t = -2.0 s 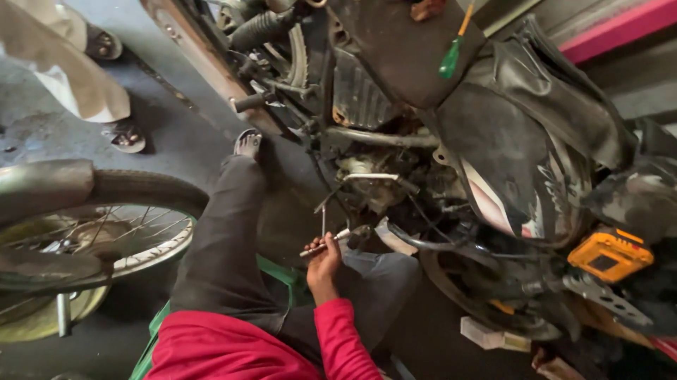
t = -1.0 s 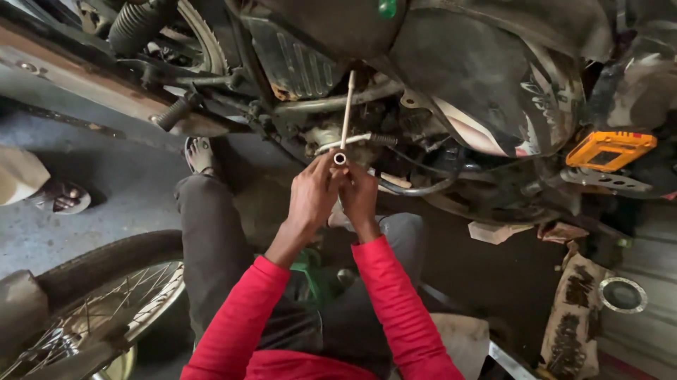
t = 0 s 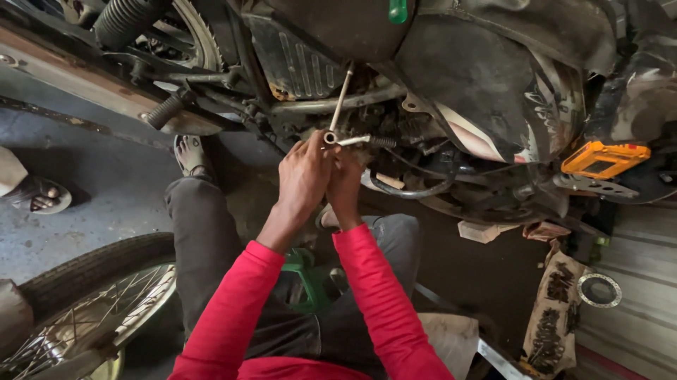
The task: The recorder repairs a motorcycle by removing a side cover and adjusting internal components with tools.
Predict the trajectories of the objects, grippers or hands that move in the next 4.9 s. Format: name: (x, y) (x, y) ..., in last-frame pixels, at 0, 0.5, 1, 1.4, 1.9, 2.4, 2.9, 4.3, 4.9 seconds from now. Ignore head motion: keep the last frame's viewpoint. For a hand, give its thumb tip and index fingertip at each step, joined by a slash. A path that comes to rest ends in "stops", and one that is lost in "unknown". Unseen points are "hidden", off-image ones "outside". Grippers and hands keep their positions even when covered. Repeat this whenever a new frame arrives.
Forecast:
metal T-handle socket wrench: (338, 108) (326, 114) (320, 147) (324, 173) (333, 182) (326, 194) (339, 194) (337, 204) (346, 215)
left hand: (335, 150)/(329, 134) (292, 135)/(289, 129) (288, 178)/(282, 169) (288, 207)/(280, 191) (292, 212)/(283, 200) (289, 212)/(281, 205) (268, 173)/(254, 162) (251, 54)/(227, 32) (274, 105)/(280, 109)
right hand: (336, 150)/(327, 139) (310, 150)/(309, 132) (330, 170)/(333, 153) (320, 191)/(316, 173) (327, 195)/(322, 180) (318, 207)/(313, 197) (331, 206)/(330, 194) (332, 213)/(330, 202) (341, 219)/(339, 213)

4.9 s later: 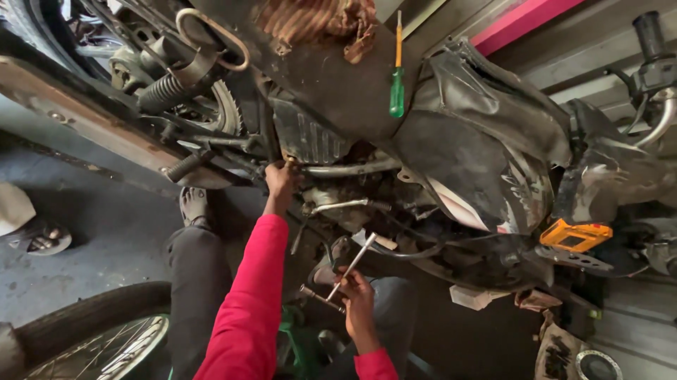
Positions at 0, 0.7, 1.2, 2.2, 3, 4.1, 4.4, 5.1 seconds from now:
right hand: (342, 276)/(340, 269) (340, 281)/(339, 275) (341, 283)/(339, 275) (343, 285)/(343, 277) (341, 285)/(339, 278) (338, 287)/(338, 281) (339, 287)/(339, 280) (339, 292)/(339, 282)

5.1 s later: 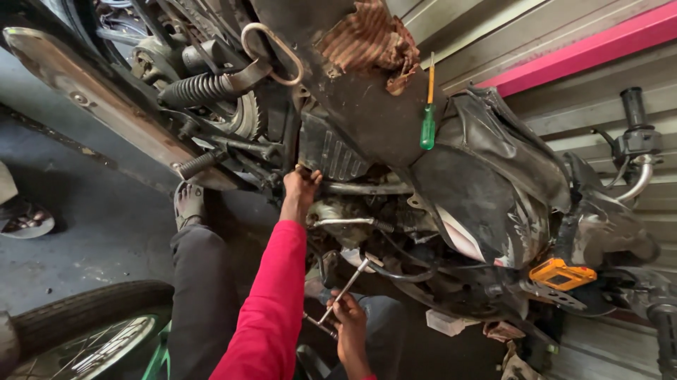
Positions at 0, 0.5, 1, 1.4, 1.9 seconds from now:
left hand: (297, 165)/(302, 165) (298, 165)/(309, 172) (303, 167)/(310, 171) (301, 168)/(312, 173) (282, 184)/(287, 185)

